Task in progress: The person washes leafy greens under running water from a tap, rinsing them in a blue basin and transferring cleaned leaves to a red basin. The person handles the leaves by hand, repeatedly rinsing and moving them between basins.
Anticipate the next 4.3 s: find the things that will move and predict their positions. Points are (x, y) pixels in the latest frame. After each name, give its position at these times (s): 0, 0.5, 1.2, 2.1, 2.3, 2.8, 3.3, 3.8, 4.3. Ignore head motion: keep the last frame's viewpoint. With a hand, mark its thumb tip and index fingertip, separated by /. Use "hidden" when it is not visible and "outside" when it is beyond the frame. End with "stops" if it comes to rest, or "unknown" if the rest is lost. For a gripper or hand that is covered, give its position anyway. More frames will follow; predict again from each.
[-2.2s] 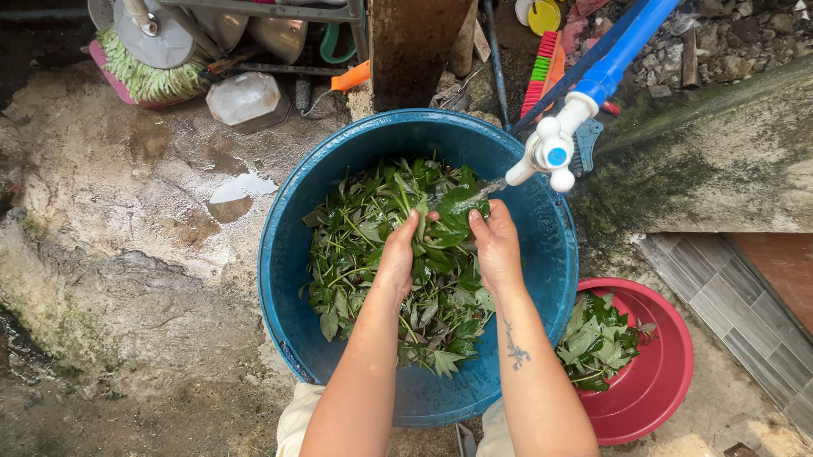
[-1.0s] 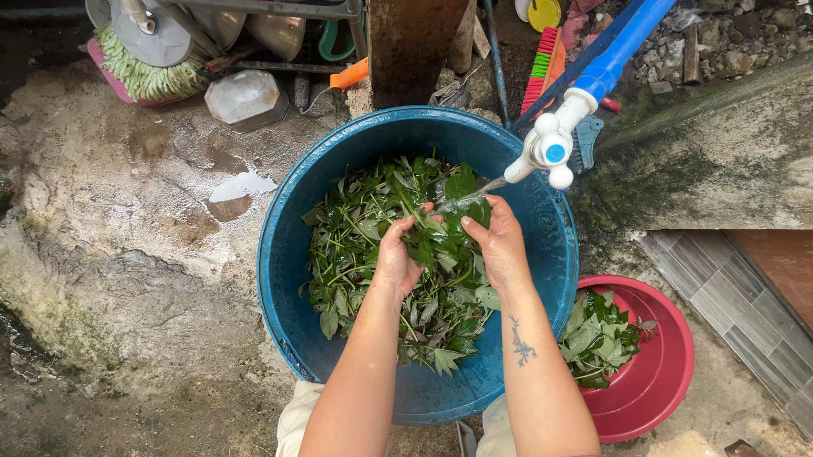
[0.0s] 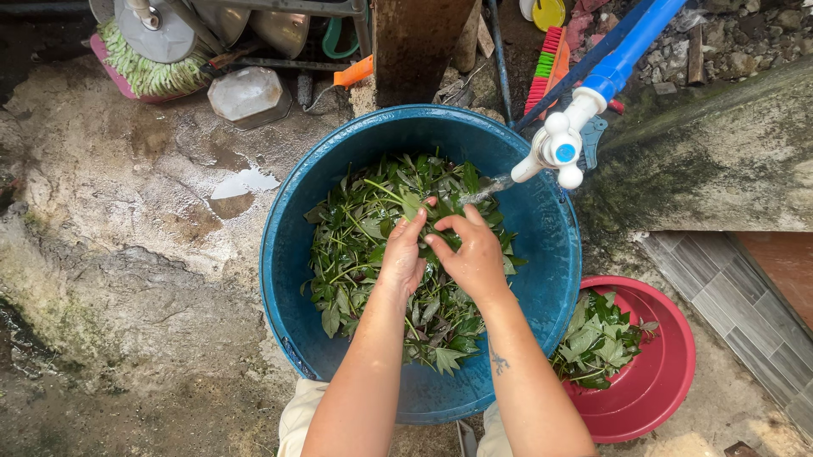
sprig of green leaves: (429, 212) (434, 216) (450, 214) (454, 217) (456, 203) (452, 211) (441, 216) (446, 209) (447, 216)
left hand: (421, 209)/(434, 200) (380, 204)/(389, 213) (440, 231)/(435, 230) (450, 233)/(448, 236) (438, 221)/(439, 229) (396, 209)/(420, 197) (423, 218)/(428, 197) (426, 225)/(430, 203) (436, 218)/(432, 207)
right hand: (431, 242)/(443, 232) (468, 216)/(472, 212) (469, 222)/(469, 212) (492, 198)/(474, 204) (475, 205)/(465, 202) (478, 202)/(475, 195) (447, 224)/(456, 206) (462, 220)/(472, 206) (444, 231)/(459, 210)

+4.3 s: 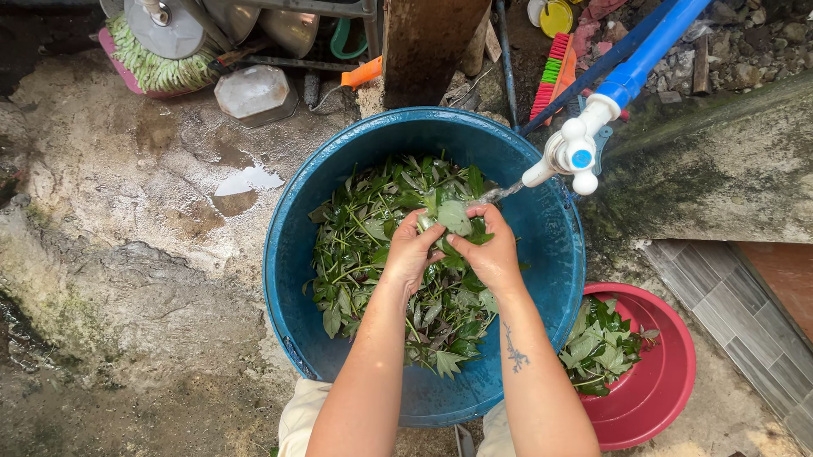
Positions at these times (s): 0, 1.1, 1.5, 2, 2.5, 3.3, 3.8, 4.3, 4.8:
sprig of green leaves: (453, 221) (465, 224) (473, 215) (470, 221) (466, 210) (466, 212) stops
left hand: (442, 223)/(438, 212) (451, 234)/(453, 233) (463, 239)/(467, 233) (467, 252)/(471, 245) (449, 227)/(450, 221) (457, 235)/(459, 227) (439, 221)/(445, 216) (409, 213)/(429, 195) (421, 211)/(433, 196)
right hand: (450, 236)/(465, 215) (467, 232)/(489, 207) (491, 213)/(508, 203) (472, 221)/(483, 205) (471, 227)/(493, 187) (461, 225)/(475, 197) (498, 207)/(478, 200) (473, 220)/(483, 191) (469, 219)/(495, 192)

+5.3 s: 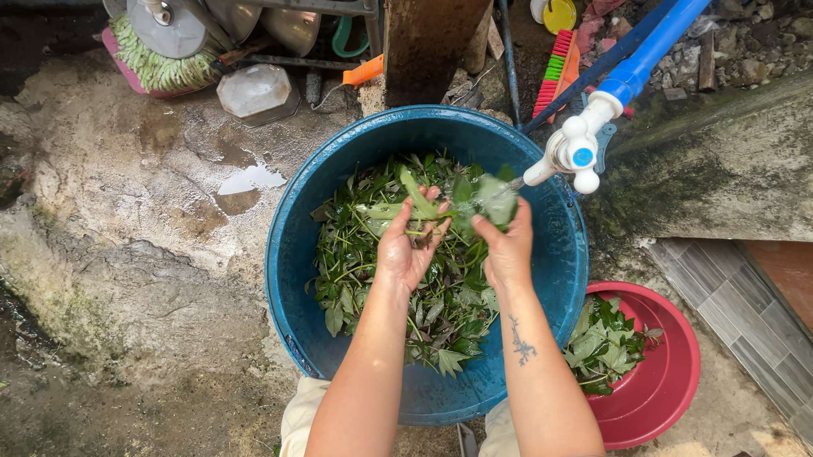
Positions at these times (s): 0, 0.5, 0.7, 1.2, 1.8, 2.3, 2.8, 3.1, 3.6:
left hand: (403, 202)/(424, 188) (394, 202)/(421, 186) (395, 202)/(424, 183) (411, 207)/(437, 188) (435, 217)/(434, 198) (413, 202)/(428, 195) (447, 214)/(447, 190) (455, 212)/(456, 192) (464, 223)/(464, 206)
right hand: (474, 219)/(500, 190) (473, 212)/(507, 182) (481, 210)/(513, 180) (473, 213)/(496, 186) (484, 208)/(496, 182) (499, 200)/(513, 180) (466, 216)/(495, 184) (470, 216)/(498, 191) (481, 206)/(487, 191)

